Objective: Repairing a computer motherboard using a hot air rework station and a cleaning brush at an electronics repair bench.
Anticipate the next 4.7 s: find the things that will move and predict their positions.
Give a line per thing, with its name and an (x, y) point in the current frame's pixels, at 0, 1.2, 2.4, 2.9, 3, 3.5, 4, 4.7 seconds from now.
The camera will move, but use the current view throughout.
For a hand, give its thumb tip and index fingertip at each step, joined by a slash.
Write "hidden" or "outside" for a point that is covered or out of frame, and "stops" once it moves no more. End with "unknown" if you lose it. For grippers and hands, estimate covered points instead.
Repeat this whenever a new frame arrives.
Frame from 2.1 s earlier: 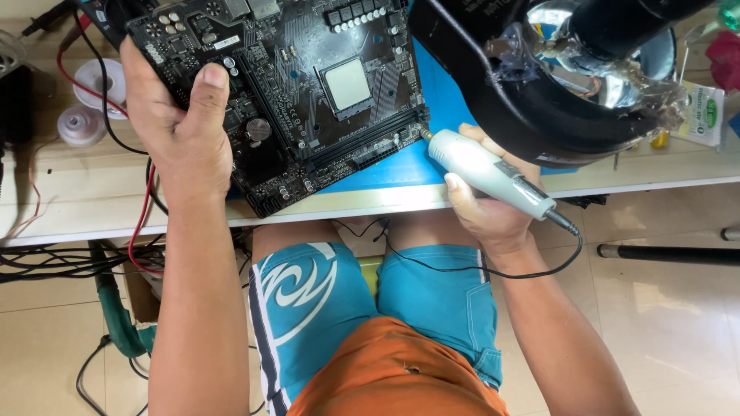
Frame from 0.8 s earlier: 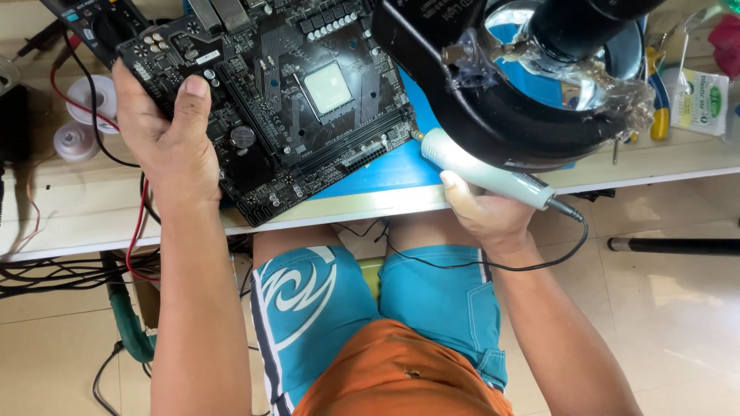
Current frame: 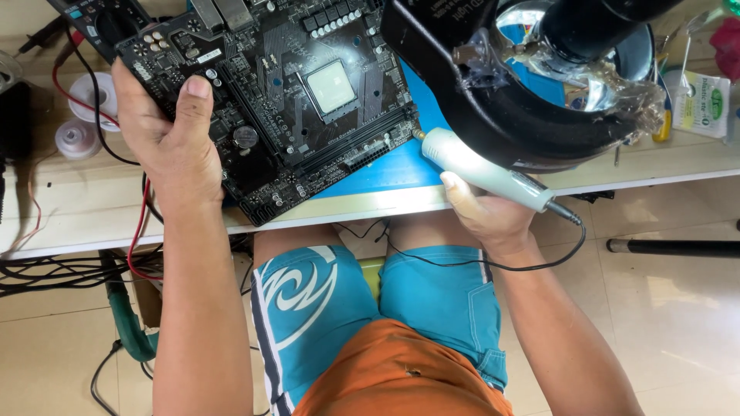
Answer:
left hand: (197, 77)/(153, 37) (195, 77)/(150, 38) (196, 78)/(149, 37) (195, 79)/(150, 39) (194, 79)/(148, 38) (194, 82)/(141, 35) (192, 87)/(124, 32) (193, 84)/(133, 35)
right hand: (447, 175)/(470, 152) (444, 173)/(463, 160) (446, 175)/(465, 169) (446, 176)/(465, 170) (446, 175)/(466, 166) (444, 174)/(464, 167) (442, 170)/(458, 138) (457, 174)/(488, 149)

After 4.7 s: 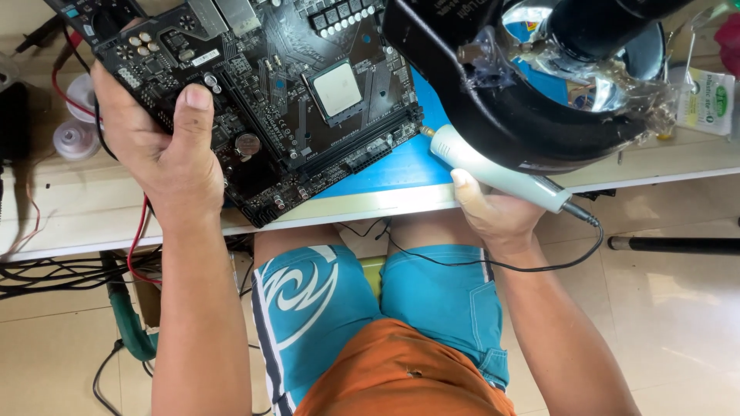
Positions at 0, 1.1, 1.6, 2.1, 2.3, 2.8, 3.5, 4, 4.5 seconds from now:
pale gray corded rotary tool: (497, 170) (485, 165) (492, 170) (499, 173) (496, 172) (489, 169) (481, 165) (481, 164) (486, 167)
left hand: (192, 84)/(130, 35) (192, 84)/(128, 33) (194, 81)/(132, 34) (192, 78)/(145, 37) stops
right hand: (459, 173)/(490, 148) (448, 169)/(473, 138) (452, 174)/(476, 158) (458, 173)/(493, 147) (456, 171)/(497, 139) (452, 166)/(471, 141) (444, 166)/(465, 137) (443, 166)/(461, 140) (447, 168)/(481, 135)

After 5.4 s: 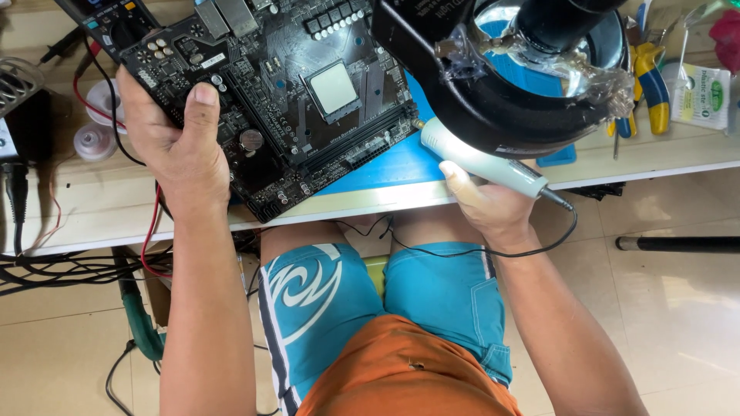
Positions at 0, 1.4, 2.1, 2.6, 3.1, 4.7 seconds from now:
black computer motherboard: (283, 96) (288, 115) (295, 115) (294, 115) (296, 114) (320, 131)
pale gray corded rotary tool: (482, 161) (623, 294) (565, 326) (555, 321) (555, 318) hidden
left hand: (201, 81)/(157, 44) (210, 94)/(176, 56) (216, 90)/(182, 53) (218, 89)/(192, 59) (224, 87)/(205, 60) outside
right hand: (444, 162)/(468, 134) (713, 338)/(646, 280) (599, 352)/(558, 267) (589, 355)/(546, 266) (577, 357)/(549, 260) (418, 265)/(415, 233)

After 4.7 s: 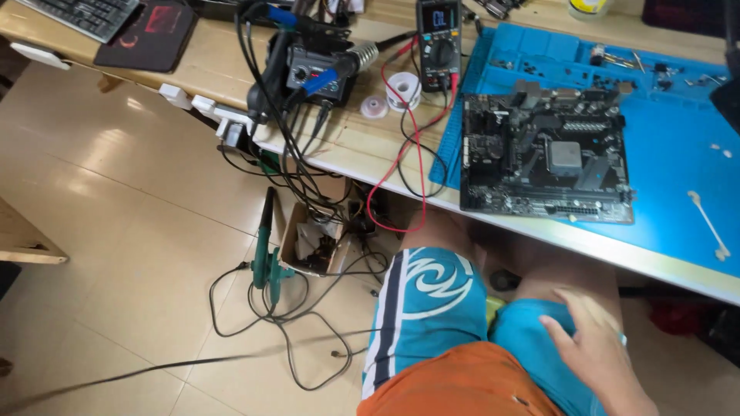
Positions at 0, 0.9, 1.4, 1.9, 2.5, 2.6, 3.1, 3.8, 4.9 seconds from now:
black computer motherboard: (546, 156) (546, 156) (546, 156) (546, 156) (535, 166) (529, 167) (535, 164) (533, 163) (547, 117)
right hand: (546, 320)/(552, 291) (572, 256)/(583, 261) (619, 328)/(622, 314) outside outside outside outside outside outside

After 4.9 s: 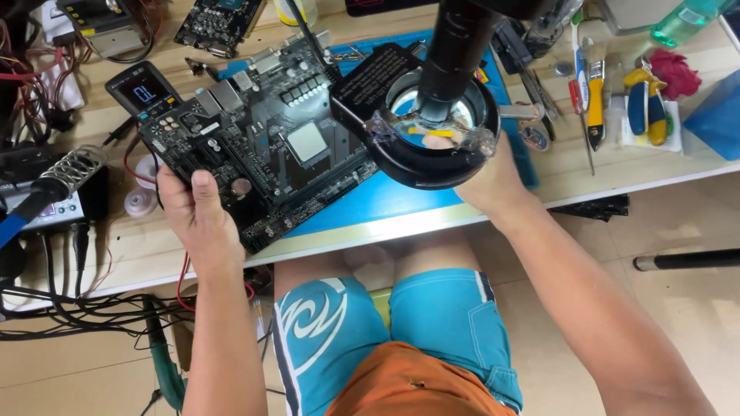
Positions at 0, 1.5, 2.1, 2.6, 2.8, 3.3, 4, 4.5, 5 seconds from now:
black computer motherboard: (272, 148) (286, 158) (286, 159) (287, 156) (286, 156) (284, 188) (341, 339) (352, 307) (362, 259)
small yellow-handled brush: (439, 134) (428, 205) (455, 192) (452, 191) (456, 188) (472, 208) (446, 306) (476, 296) (468, 279)
left hand: (191, 171)/(185, 152) (216, 170)/(208, 153) (230, 174)/(211, 157) (233, 168)/(215, 152) (230, 170)/(212, 154) (238, 228)/(197, 212) outside/(281, 393) (282, 385)/(305, 349) (271, 300)/(314, 273)
right hand: (442, 134)/(448, 152) (430, 199)/(428, 202) (450, 192)/(446, 194) (448, 191)/(446, 200) (450, 192)/(447, 198) (461, 208)/(443, 208) (474, 265)/(403, 292) (464, 276)/(425, 248) (453, 261)/(430, 225)

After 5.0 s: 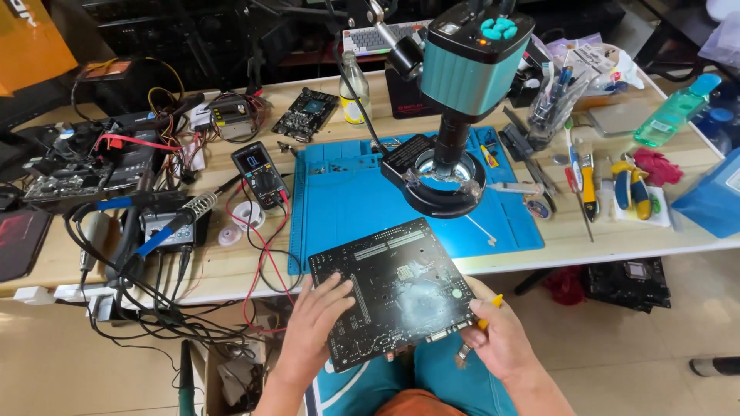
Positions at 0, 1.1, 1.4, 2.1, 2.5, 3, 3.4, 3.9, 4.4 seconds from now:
black computer motherboard: (393, 291) (387, 304) (390, 309) (392, 309) (387, 310) (387, 310) stops
small yellow-handled brush: (483, 320) (477, 336) (483, 344) (480, 350) (478, 349) (477, 351) (559, 307) (496, 164) (487, 158)
left hand: (314, 324)/(354, 298) (318, 336)/(351, 313) (322, 341)/(353, 317) (313, 336)/(324, 323) (345, 348)/(314, 312) stops
right hand: (470, 302)/(451, 272) (464, 318)/(445, 290) (470, 325)/(450, 295) (469, 334)/(454, 300) (468, 331)/(451, 299) (466, 331)/(450, 300) (518, 284)/(515, 257) (446, 167)/(464, 156) (437, 163)/(459, 150)

